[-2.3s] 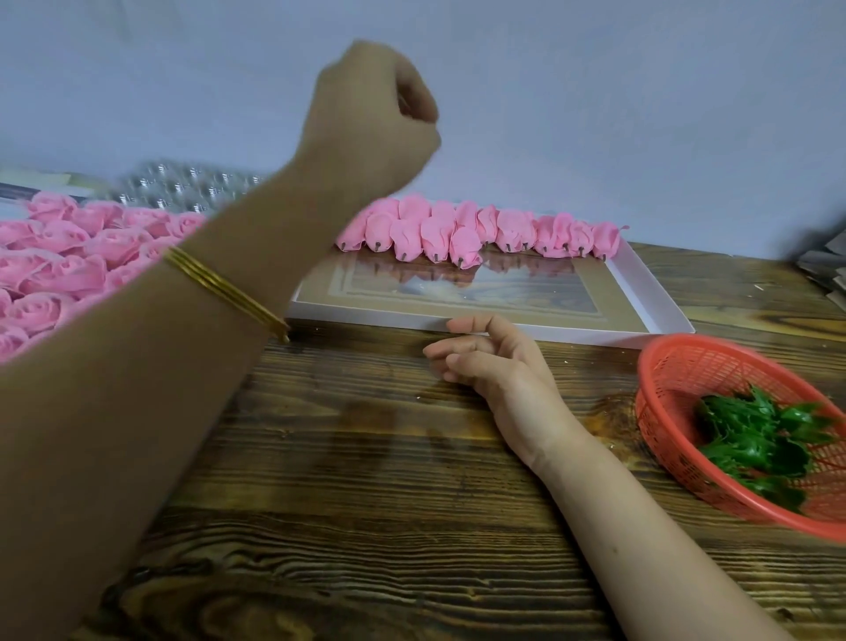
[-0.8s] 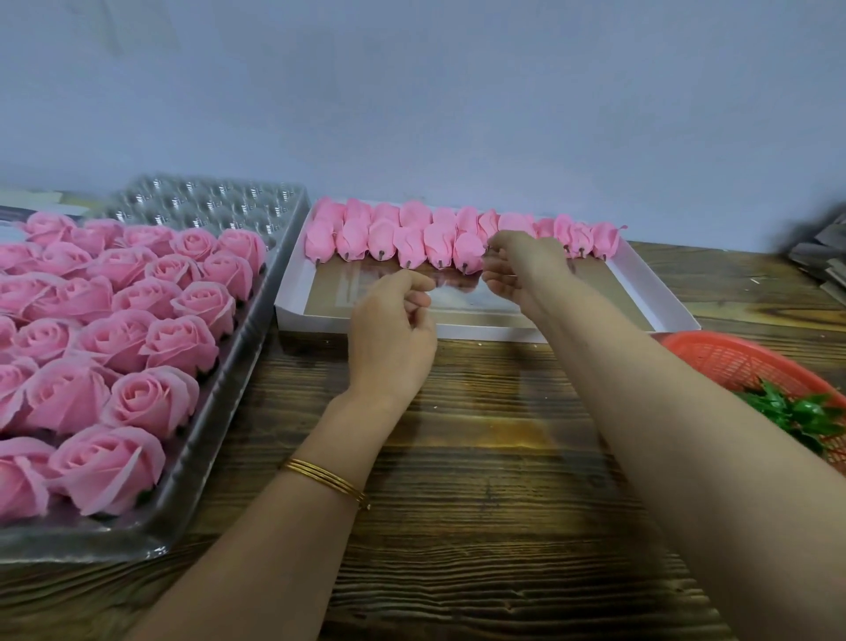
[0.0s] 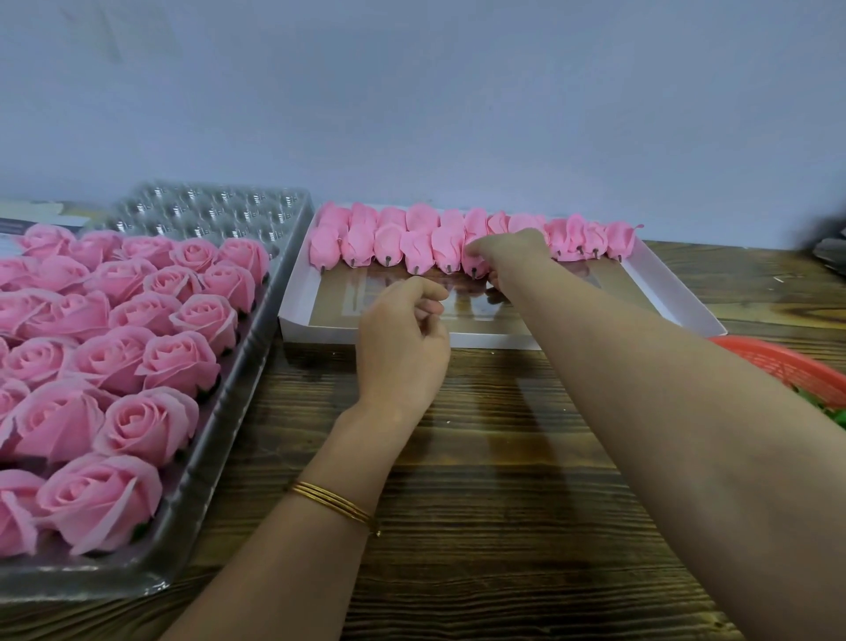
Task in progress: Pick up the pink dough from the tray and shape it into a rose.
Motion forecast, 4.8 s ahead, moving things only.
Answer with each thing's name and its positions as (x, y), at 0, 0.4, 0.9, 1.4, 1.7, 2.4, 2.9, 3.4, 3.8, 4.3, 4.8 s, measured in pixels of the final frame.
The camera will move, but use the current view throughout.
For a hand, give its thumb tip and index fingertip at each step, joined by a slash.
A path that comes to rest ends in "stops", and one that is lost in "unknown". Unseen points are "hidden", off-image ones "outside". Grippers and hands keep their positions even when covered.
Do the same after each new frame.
pink rose bud: (475, 260) (475, 263) (478, 261) (490, 266) (482, 271) (494, 310) (473, 322) (464, 321) (471, 319) stops
left hand: (430, 320)/(449, 296) (433, 318)/(448, 295) (429, 317)/(447, 293) (438, 311)/(454, 293) (464, 316)/(465, 305) (483, 356)/(500, 317) (511, 345)/(495, 316) (487, 330)/(483, 299) (502, 334)/(492, 290) (508, 338)/(496, 302) (506, 328)/(510, 317)
right hand: (467, 264)/(478, 263) (466, 261)/(490, 267) (474, 248)/(499, 250) (493, 249)/(511, 248) (487, 258)/(496, 258) (479, 326)/(502, 311) (464, 351)/(498, 314) (455, 359)/(504, 321) (456, 357)/(510, 315) (458, 363)/(496, 314) (464, 351)/(492, 317)

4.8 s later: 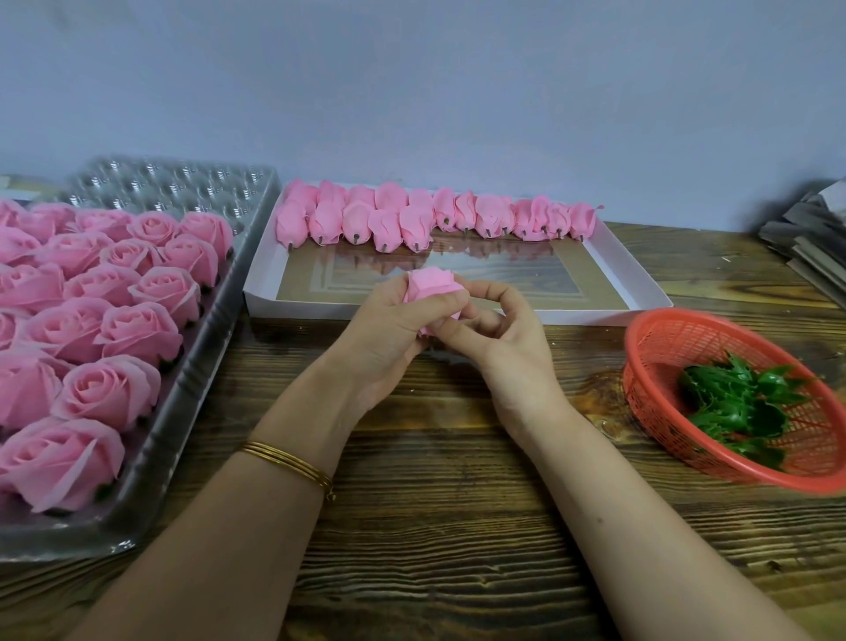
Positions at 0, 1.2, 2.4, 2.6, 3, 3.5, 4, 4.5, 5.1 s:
pink rose bud: (434, 288) (429, 297) (420, 295) stops
left hand: (466, 300)/(470, 289) (478, 313)/(463, 298) (465, 298)/(458, 293) (459, 296)/(448, 292) (462, 298)/(438, 287) (478, 311)/(449, 286) (474, 306)/(444, 285) (474, 298)/(445, 291) (465, 280)/(449, 301)
right hand: (426, 321)/(453, 290) (455, 331)/(455, 282) (450, 328)/(438, 312) (420, 355)/(429, 322) (400, 347)/(417, 322) (399, 345)/(426, 343) (396, 351)/(415, 327) (403, 341)/(416, 305) (409, 344)/(422, 333)

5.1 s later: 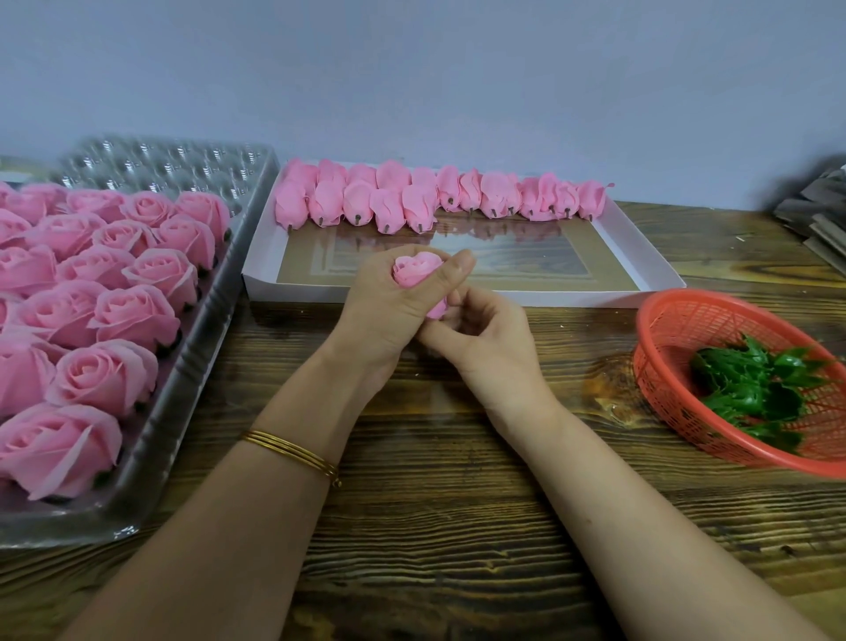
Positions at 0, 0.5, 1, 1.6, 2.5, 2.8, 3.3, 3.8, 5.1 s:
pink rose bud: (419, 275) (414, 272) (421, 275) (433, 283) (419, 271) (413, 272) (416, 273) (427, 266) (442, 297)
left hand: (471, 260)/(454, 282) (462, 248)/(449, 288) (471, 262)/(455, 286) (470, 278)/(470, 292) (464, 260)/(450, 262) (462, 257)/(453, 259) (470, 267)/(454, 264) (483, 279)/(469, 283) (479, 339)/(477, 321)
right hand: (413, 327)/(426, 316) (426, 304)/(420, 304) (438, 296)/(430, 328) (446, 299)/(478, 303) (411, 321)/(433, 306) (410, 318)/(418, 302) (410, 325)/(426, 310) (420, 316)/(421, 313) (436, 314)/(448, 297)

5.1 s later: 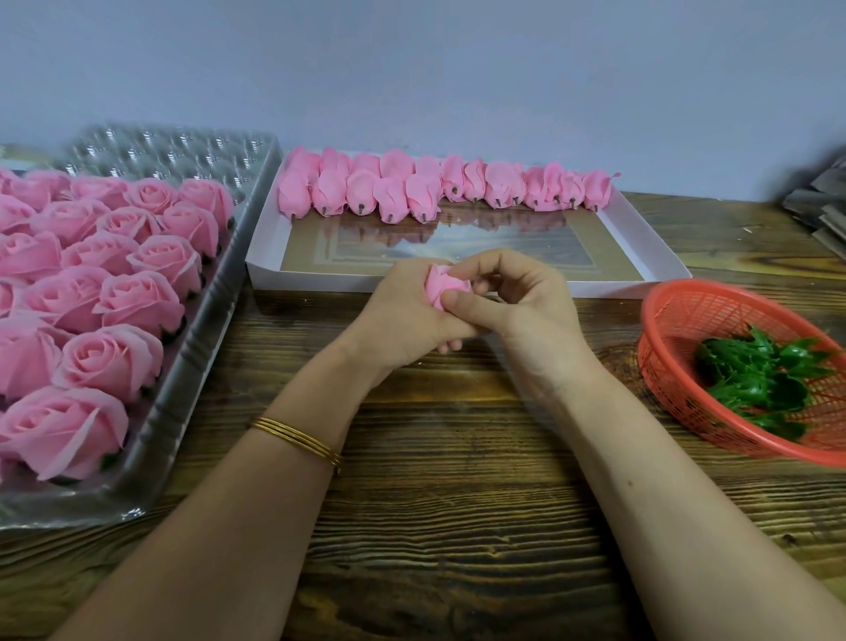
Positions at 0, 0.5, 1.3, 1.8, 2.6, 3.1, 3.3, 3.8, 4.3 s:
pink rose bud: (446, 286) (444, 288) (421, 255) (417, 255) (422, 261) (431, 266) (441, 261) (436, 259) (432, 261)
left hand: (483, 328)/(480, 310) (482, 328)/(486, 315) (471, 252)/(448, 258) (477, 256)/(457, 250) (475, 256)/(458, 248) (461, 259)/(467, 248) (430, 290)/(473, 255) (455, 273)/(471, 254) (465, 258)/(471, 257)
right hand: (439, 303)/(451, 285) (448, 281)/(453, 284) (414, 315)/(435, 291) (414, 312)/(430, 297) (419, 306)/(426, 304) (428, 295)/(428, 308) (434, 288)/(440, 303) (449, 286)/(435, 288) (427, 302)/(429, 303)

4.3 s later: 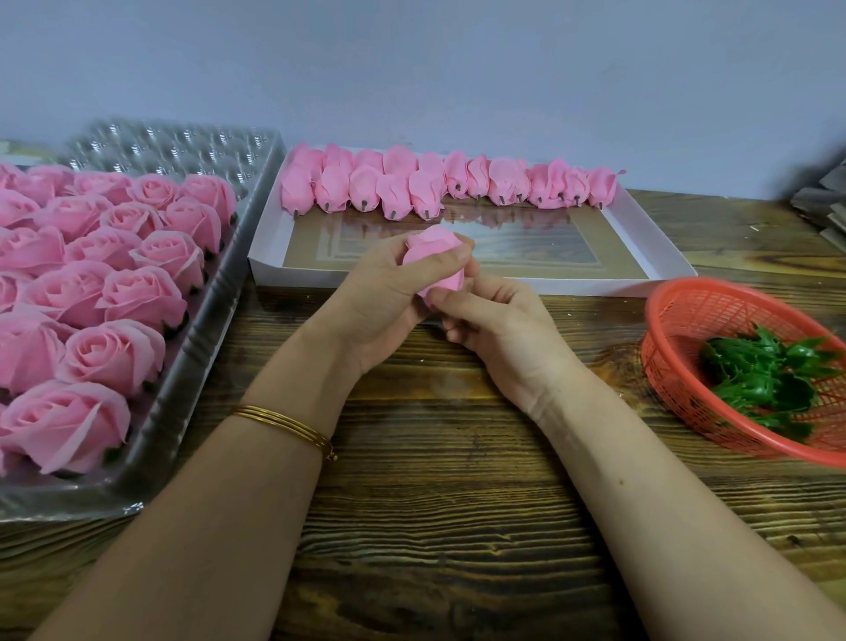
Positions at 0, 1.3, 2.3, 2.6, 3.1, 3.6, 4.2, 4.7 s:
pink rose bud: (435, 258) (424, 261) (422, 262) (424, 265) (420, 254) (447, 280) (444, 286) (428, 263)
left hand: (468, 255)/(474, 254) (459, 240)/(474, 253) (465, 245)/(469, 258) (471, 252)/(469, 260) (463, 250)/(453, 236) (479, 293)/(475, 255) (475, 299)/(481, 266) (469, 257)/(456, 244)
right hand: (429, 299)/(431, 301) (418, 306)/(424, 296) (414, 308)/(420, 299) (419, 310)/(416, 304) (420, 312)/(427, 296) (446, 267)/(454, 270) (440, 278)/(446, 280) (417, 322)/(429, 294)

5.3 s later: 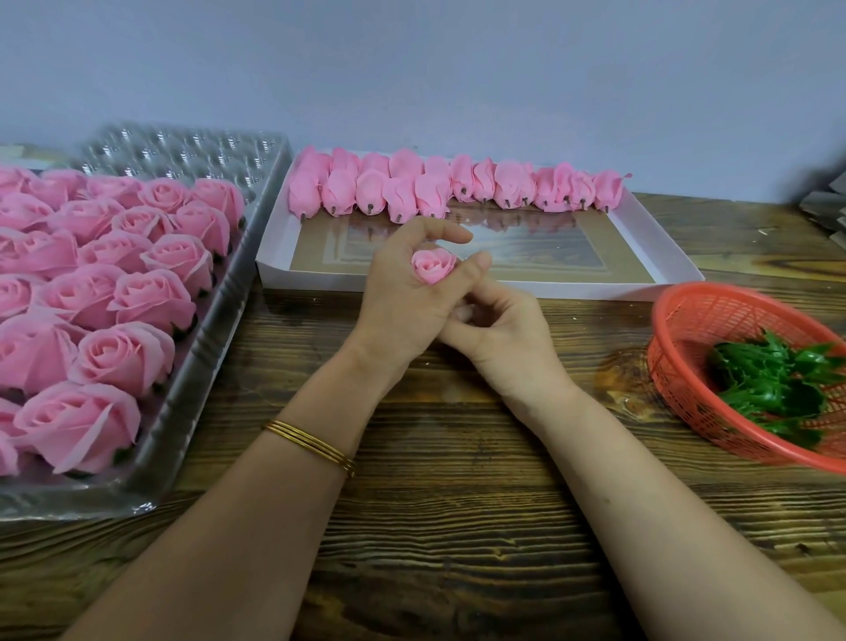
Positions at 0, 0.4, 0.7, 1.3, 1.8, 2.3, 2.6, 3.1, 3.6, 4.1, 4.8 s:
pink rose bud: (434, 266) (429, 267) (428, 266) (418, 263) (429, 270) (433, 273) (429, 265) (434, 265) (447, 282) (447, 288) (423, 256)
left hand: (481, 259)/(466, 243) (474, 262)/(458, 245) (483, 259)/(459, 239) (467, 246)/(445, 237) (491, 281)/(461, 235) (479, 283)/(497, 279) (478, 270)/(485, 273) (484, 276)/(474, 282) (489, 293)/(484, 302) (483, 301)/(483, 300) (468, 245)/(454, 273)
right hand: (418, 319)/(418, 283) (417, 324)/(429, 290) (426, 327)/(422, 300) (414, 324)/(415, 287) (427, 317)/(422, 277) (444, 310)/(432, 299) (428, 323)/(419, 279) (430, 322)/(425, 286) (459, 262)/(461, 262) (449, 277)/(449, 272) (428, 315)/(440, 281)

